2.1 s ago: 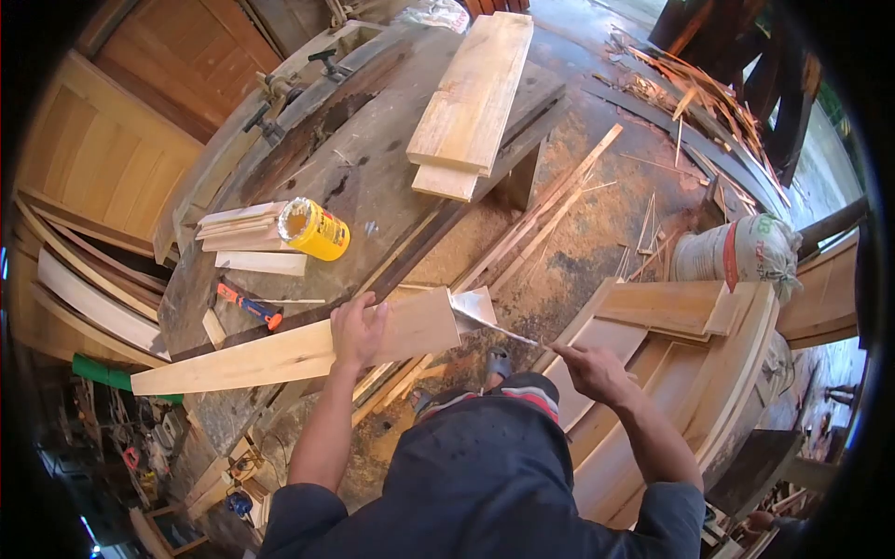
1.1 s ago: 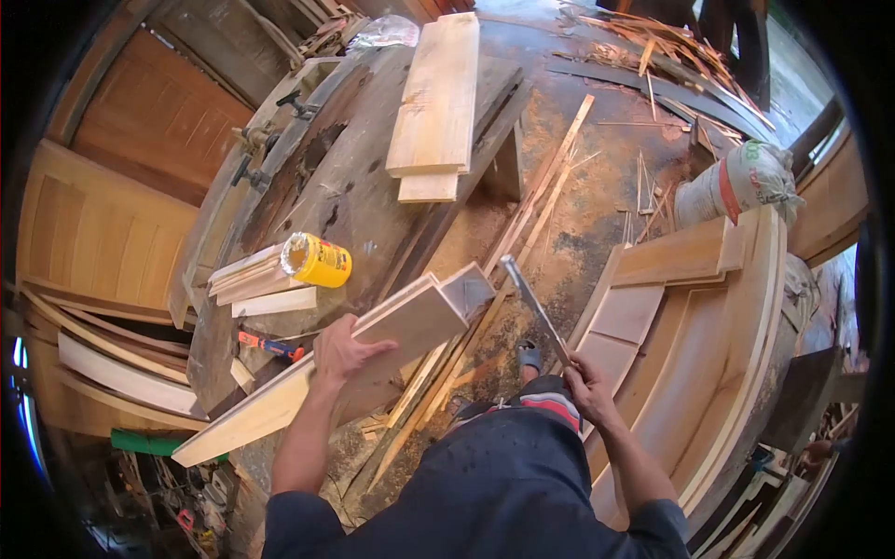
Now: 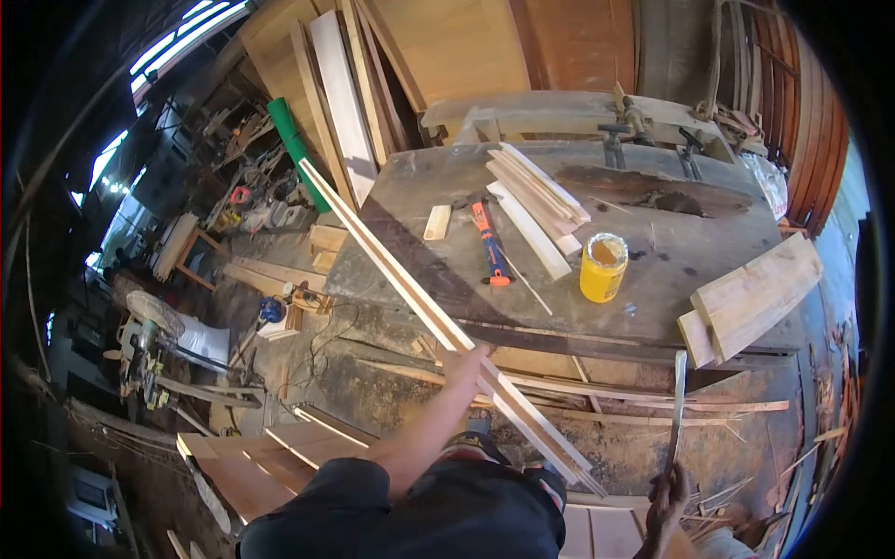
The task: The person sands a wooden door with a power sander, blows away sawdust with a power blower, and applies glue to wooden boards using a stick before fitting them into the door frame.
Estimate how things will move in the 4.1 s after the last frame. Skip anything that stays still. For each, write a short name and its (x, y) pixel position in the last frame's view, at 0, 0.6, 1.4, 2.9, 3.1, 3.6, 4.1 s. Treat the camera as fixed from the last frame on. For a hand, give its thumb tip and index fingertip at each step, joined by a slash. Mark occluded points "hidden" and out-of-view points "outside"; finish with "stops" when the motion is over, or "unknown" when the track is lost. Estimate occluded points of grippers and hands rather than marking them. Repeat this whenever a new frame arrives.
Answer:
long grooved wooden board with tenons: (436, 321) (495, 342) (503, 346) (507, 349) (507, 347) stops
thin wooden glue stick: (677, 419) (668, 457) (652, 474) (678, 463) (674, 464) (650, 473) (615, 494)
left hand: (483, 344)/(447, 338) (493, 353)/(490, 348) (492, 352)/(492, 350) (494, 353)/(491, 353) (493, 353)/(492, 353) (491, 352)/(492, 349) (484, 350)/(486, 356)
right hand: (667, 476)/(674, 460) (678, 498)/(681, 479) (661, 505)/(662, 485) (682, 499)/(683, 479) (675, 500)/(678, 480) (647, 508)/(651, 487) (614, 536)/(621, 519)

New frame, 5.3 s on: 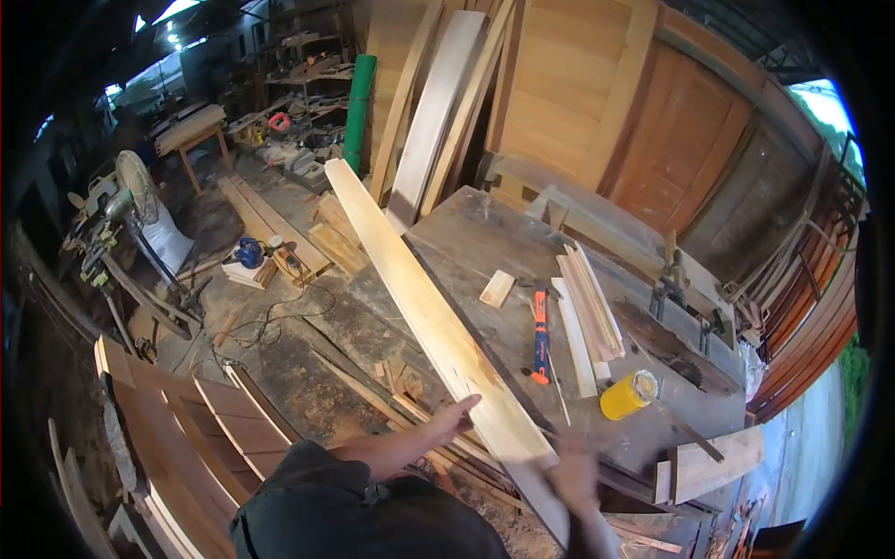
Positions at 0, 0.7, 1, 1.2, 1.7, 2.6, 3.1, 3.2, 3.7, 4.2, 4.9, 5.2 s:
long grooved wooden board with tenons: (447, 349) (455, 384) (449, 332) (532, 296) (500, 467) (497, 379) (502, 391) stops
thin wooden glue stick: (688, 430) (688, 430) (688, 430) (688, 430) (688, 430) (688, 430) (678, 431) (688, 439) (773, 440) (771, 465) (744, 455) (716, 480)
yellow glue can: (628, 395) (628, 395) (628, 395) (628, 395) (628, 395) (628, 395) (640, 392) (647, 389) (727, 294) (742, 291) (754, 293) (716, 320)
left hand: (478, 399)/(479, 401) (428, 376)/(474, 376) (443, 377)/(489, 381) (488, 396)/(496, 381) (552, 509)/(530, 464) (547, 402)/(553, 362) (645, 410)/(652, 376) (651, 402)/(666, 367) (732, 330)/(753, 291) (742, 325)/(769, 295) (751, 330)/(781, 300) (721, 367)/(731, 307)
right hand: (544, 460)/(570, 425) outside outside/(550, 542) (546, 518)/(557, 499) (695, 520)/(700, 508) (543, 497)/(531, 496) (685, 439)/(683, 440) (696, 451)/(694, 448) (773, 447)/(784, 439) (760, 490)/(788, 455) (736, 500)/(752, 467) (683, 548)/(702, 528)

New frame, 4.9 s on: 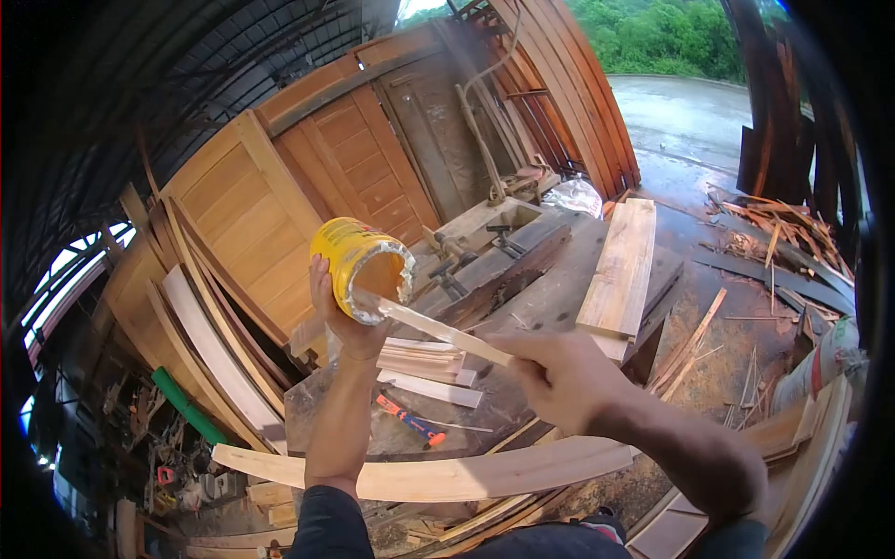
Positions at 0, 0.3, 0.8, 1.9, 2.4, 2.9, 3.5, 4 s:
long grooved wooden board with tenons: (413, 481) (413, 481) (413, 481) (498, 475) (497, 476) (485, 475) (485, 474) (459, 460)
thin wooden glue stick: (475, 347) (545, 348) (672, 472) (652, 476) (669, 467) (674, 461) (649, 492) (695, 458)
yellow glue can: (361, 268) (411, 288) (517, 352) stops
left hand: (393, 281)/(326, 277) (445, 304)/(391, 279) (532, 354)/(500, 342) (578, 485)/(588, 445) (584, 481)/(589, 445) (557, 488)/(572, 451) (554, 483)/(572, 447) (571, 456)/(540, 442)
right hand: (521, 371)/(495, 339) (608, 402)/(597, 374) (690, 504)/(691, 480) (669, 501)/(667, 482) (683, 497)/(684, 475) (682, 496)/(685, 473) (665, 526)/(664, 511) (687, 502)/(694, 483)

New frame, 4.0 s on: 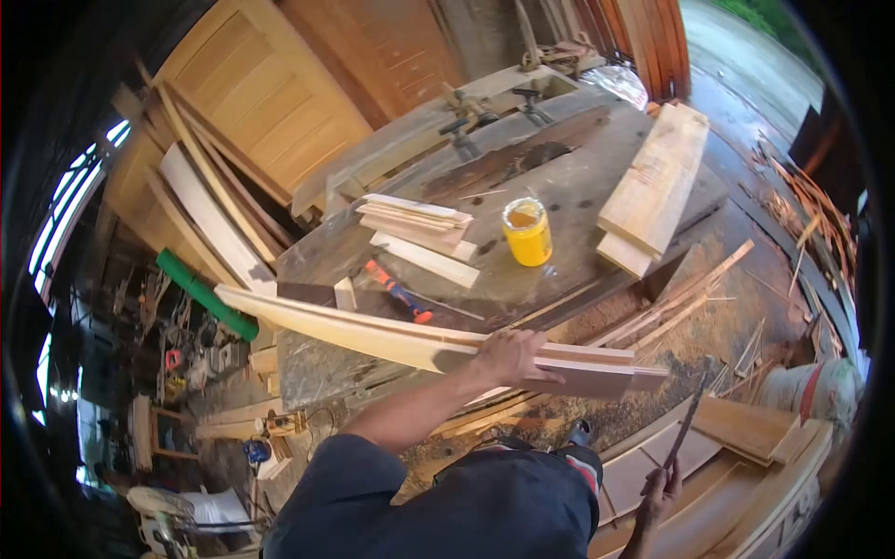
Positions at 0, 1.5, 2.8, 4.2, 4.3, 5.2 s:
long grooved wooden board with tenons: (441, 349) (537, 411) (563, 398) (281, 391) (278, 384) (300, 391)
thin wooden glue stick: (685, 426) (624, 457) (608, 448) (586, 196) stops
left hand: (561, 381)/(531, 353) (565, 375)/(541, 363) (562, 368)/(541, 357) (431, 368)/(431, 367) (426, 362)/(433, 364) (273, 288)/(301, 278)
right hand: (661, 473)/(675, 455) (613, 484)/(626, 467) (598, 489)/(613, 471) (511, 252)/(500, 220) (484, 339)/(472, 297) (370, 479)/(377, 455)

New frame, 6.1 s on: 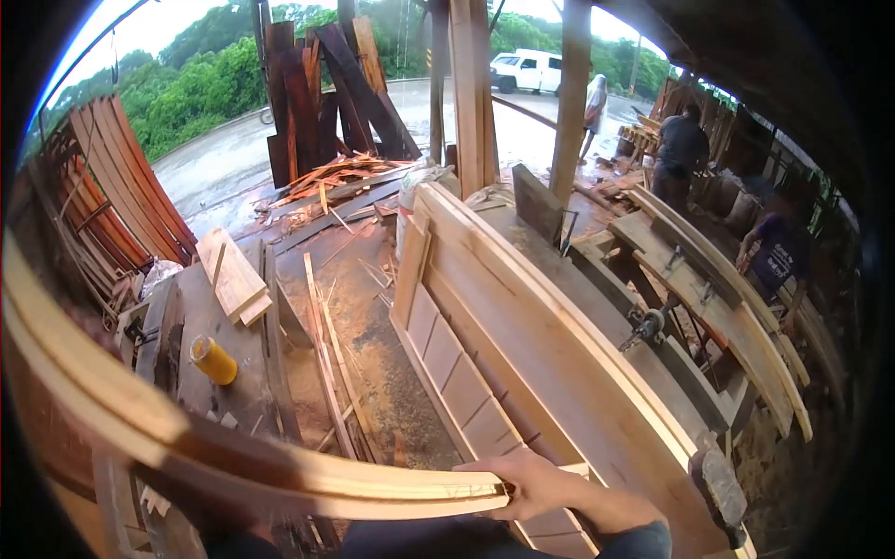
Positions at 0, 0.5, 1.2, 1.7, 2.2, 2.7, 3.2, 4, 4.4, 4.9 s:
long grooved wooden board with tenons: (210, 454) (423, 344) (485, 328) (479, 333) (475, 338) (447, 352) (436, 358) (440, 358) (430, 330) (429, 327)
partly assembled panelled door frame: (468, 398) (468, 398) (468, 398) (448, 286) (439, 238) (422, 264) (404, 254) (457, 473) stops
left hand: (56, 336)/(71, 295) (379, 352)/(422, 326) (497, 383)/(514, 397) unknown
right hand: (482, 511)/(459, 469) (564, 522)/(585, 485) (532, 451)/(551, 434) unknown

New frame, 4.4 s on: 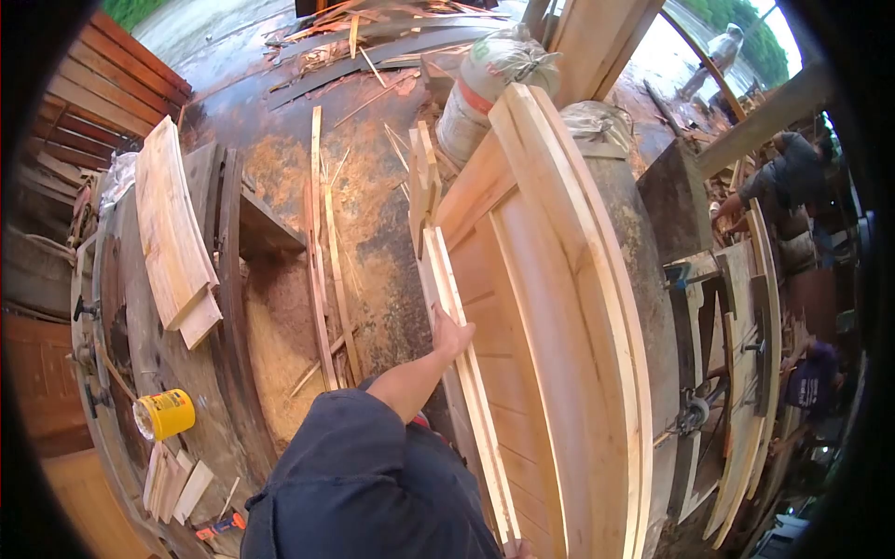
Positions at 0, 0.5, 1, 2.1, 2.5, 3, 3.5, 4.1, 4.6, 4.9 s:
long grooved wooden board with tenons: (464, 370) (464, 358) (465, 356) (518, 548) (507, 547) (506, 553) outside outside outside outside
left hand: (471, 326)/(433, 303) (471, 318)/(437, 297) (470, 315)/(437, 294) (492, 501)/(504, 499) (499, 547)/(508, 540) outside outside outside outside outside
right hand: (502, 552)/(520, 540) (506, 542)/(526, 528) (498, 539)/(515, 529) outside outside outside outside outside outside outside

